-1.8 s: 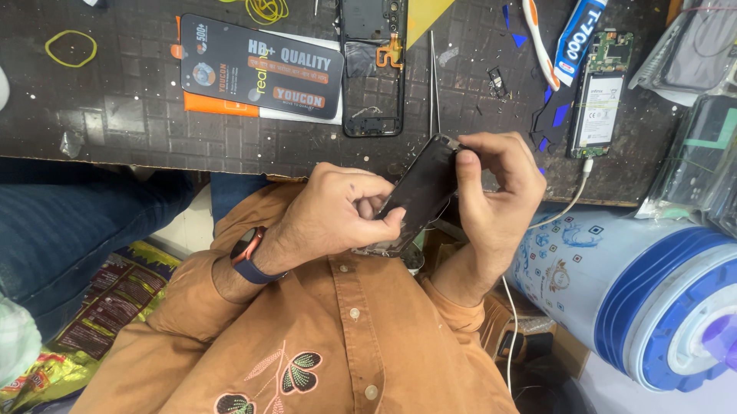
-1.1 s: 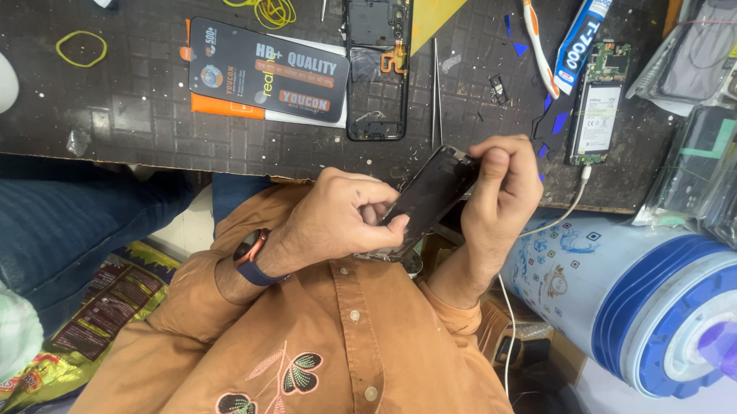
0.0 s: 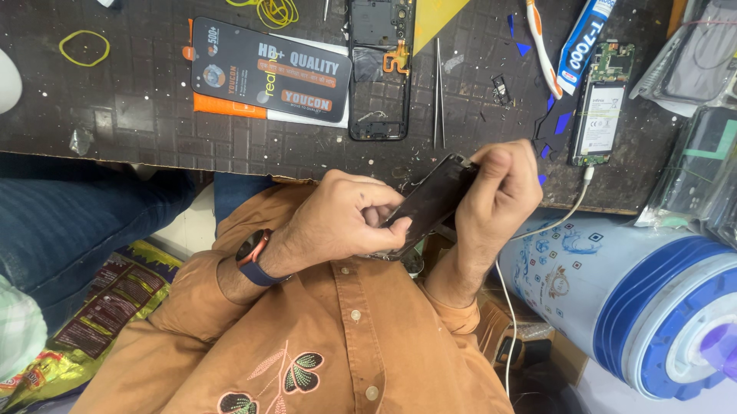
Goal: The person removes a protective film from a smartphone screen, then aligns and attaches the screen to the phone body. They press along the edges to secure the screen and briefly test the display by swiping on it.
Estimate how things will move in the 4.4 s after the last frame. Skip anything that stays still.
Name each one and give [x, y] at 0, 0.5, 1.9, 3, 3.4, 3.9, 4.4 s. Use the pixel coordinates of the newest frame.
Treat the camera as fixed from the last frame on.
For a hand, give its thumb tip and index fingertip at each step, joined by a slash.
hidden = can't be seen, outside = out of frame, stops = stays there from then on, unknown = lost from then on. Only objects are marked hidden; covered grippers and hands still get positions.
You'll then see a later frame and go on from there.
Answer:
black cracked phone screen: [430, 204] [425, 204] [425, 210] [417, 204] [414, 203] stops
left hand: [406, 226]/[403, 211] [403, 228]/[402, 211] [403, 230]/[392, 217] [394, 224]/[382, 215] [392, 223]/[375, 212] [394, 222]/[373, 217] [391, 216]/[366, 213]
right hand: [500, 143]/[479, 158] [461, 162]/[471, 152] [509, 152]/[498, 161] [475, 145]/[465, 149] [452, 150]/[460, 147] [474, 144]/[484, 154] [503, 172]/[507, 156]

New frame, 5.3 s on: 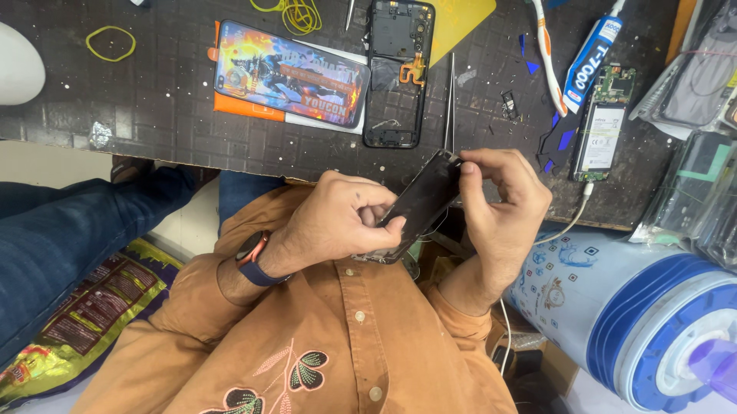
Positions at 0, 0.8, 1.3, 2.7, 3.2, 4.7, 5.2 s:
black cracked phone screen: [421, 204] [427, 207] [429, 207] [430, 214] [448, 195] [504, 18] [504, 18]
left hand: [400, 225]/[389, 213] [401, 229]/[395, 216] [400, 230]/[396, 218] [405, 235]/[401, 223] [411, 230]/[410, 200] [267, 152]/[182, 142] [264, 146]/[182, 137]
right hand: [468, 161]/[471, 153] [467, 172]/[473, 163] [476, 178]/[474, 166] [471, 184]/[482, 180] [504, 163]/[510, 154] [306, 124]/[299, 35] [304, 125]/[307, 38]

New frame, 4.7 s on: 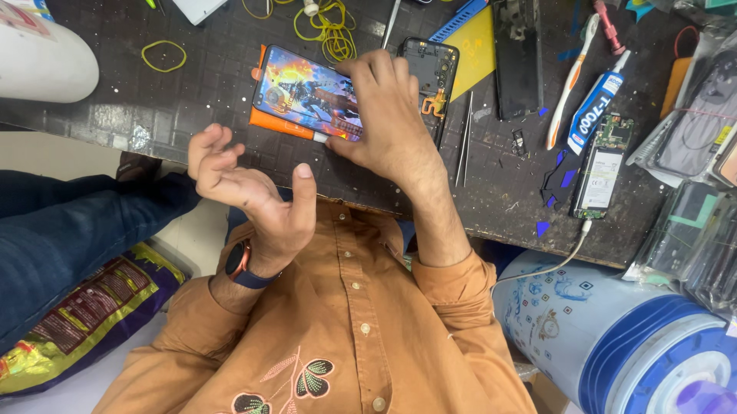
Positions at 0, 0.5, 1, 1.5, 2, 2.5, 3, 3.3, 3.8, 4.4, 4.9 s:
smartphone with YOUCON screen film: [328, 97] [327, 101] [359, 103] [360, 126] [375, 140] [383, 150] [386, 146] [389, 147] [396, 150] [401, 157] [407, 161]
left hand: [302, 165]/[231, 149] [300, 159]/[229, 144] [280, 110]/[355, 75] [301, 98]/[392, 105] [317, 99]/[415, 121] [328, 107]/[415, 122] [332, 99]/[425, 126] [335, 95]/[433, 129] [344, 89]/[441, 131] [347, 91]/[445, 133] [348, 87]/[454, 133]
right hand: [336, 143]/[342, 65] [334, 144]/[348, 68] [344, 161]/[408, 106] [357, 194]/[422, 132] [386, 243]/[390, 211] [433, 240]/[434, 171] [398, 264]/[387, 223] [393, 267]/[383, 225] [412, 277]/[391, 231] [419, 288]/[396, 236] [429, 292]/[407, 237]

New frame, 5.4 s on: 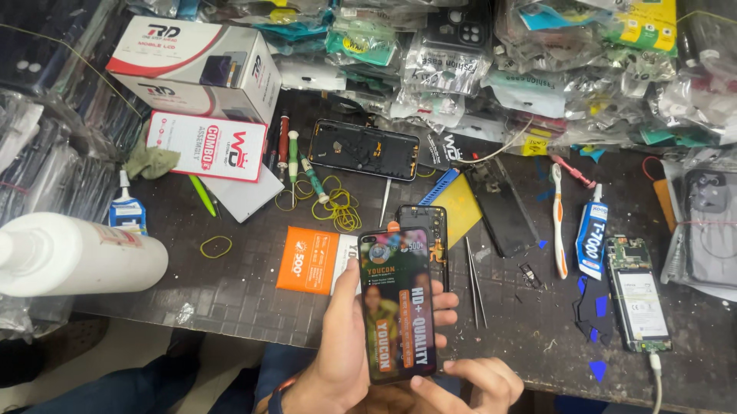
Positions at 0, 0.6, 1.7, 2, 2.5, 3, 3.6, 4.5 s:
smartphone with YOUCON screen film: [397, 306] [399, 287] [394, 280] stops
left hand: [348, 257]/[435, 278] [354, 249]/[434, 269] [351, 246]/[428, 263] [348, 245]/[427, 262] [342, 247]/[423, 261] stops
right hand: [411, 384]/[413, 372] [417, 398]/[404, 357] [417, 383]/[414, 341] [423, 395]/[408, 352] [425, 395]/[407, 341] [436, 395]/[421, 341] [384, 375]/[389, 309] [389, 380]/[402, 313]

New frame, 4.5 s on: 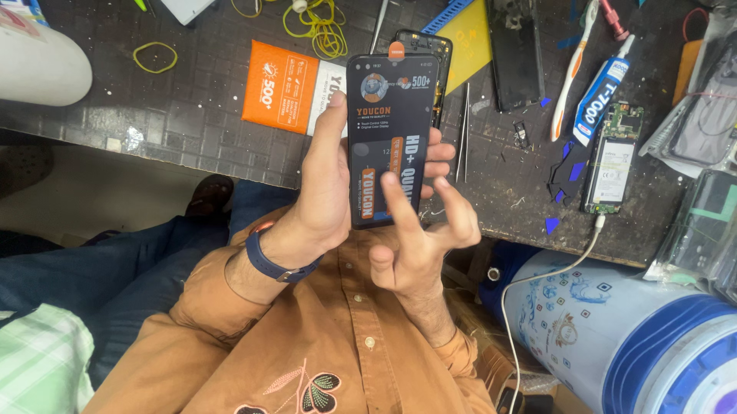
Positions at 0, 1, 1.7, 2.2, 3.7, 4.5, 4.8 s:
left hand: [330, 94]/[430, 122] [325, 95]/[426, 117] [323, 89]/[430, 121] [323, 90]/[430, 122] [335, 88]/[442, 120] [335, 90]/[432, 106] [338, 91]/[433, 106]
right hand: [374, 251]/[394, 179] [383, 256]/[409, 185] [422, 276]/[418, 215] [431, 283]/[410, 208] [451, 299]/[404, 220] [466, 280]/[441, 190] [466, 286]/[433, 194]

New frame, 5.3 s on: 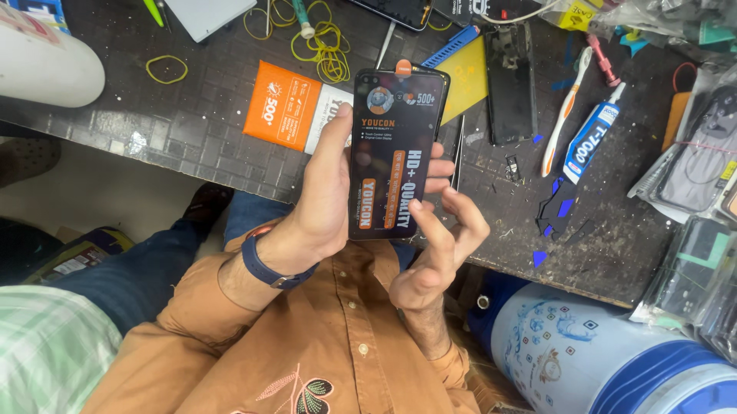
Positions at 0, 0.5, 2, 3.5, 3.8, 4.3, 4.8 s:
smartphone with YOUCON screen film: [396, 153] [395, 150] [400, 152] [396, 162] [385, 179] [394, 173] [393, 173]
left hand: [339, 106]/[425, 120] [339, 103]/[432, 131] [348, 101]/[441, 137] [345, 109]/[437, 149] [339, 121]/[428, 158] [350, 111]/[439, 153] [349, 110]/[437, 153]
right hand: [435, 275]/[418, 201] [418, 278]/[400, 208] [434, 290]/[420, 216] [439, 292]/[427, 221] [437, 298]/[422, 225] [444, 298]/[431, 221] [461, 281]/[477, 244]

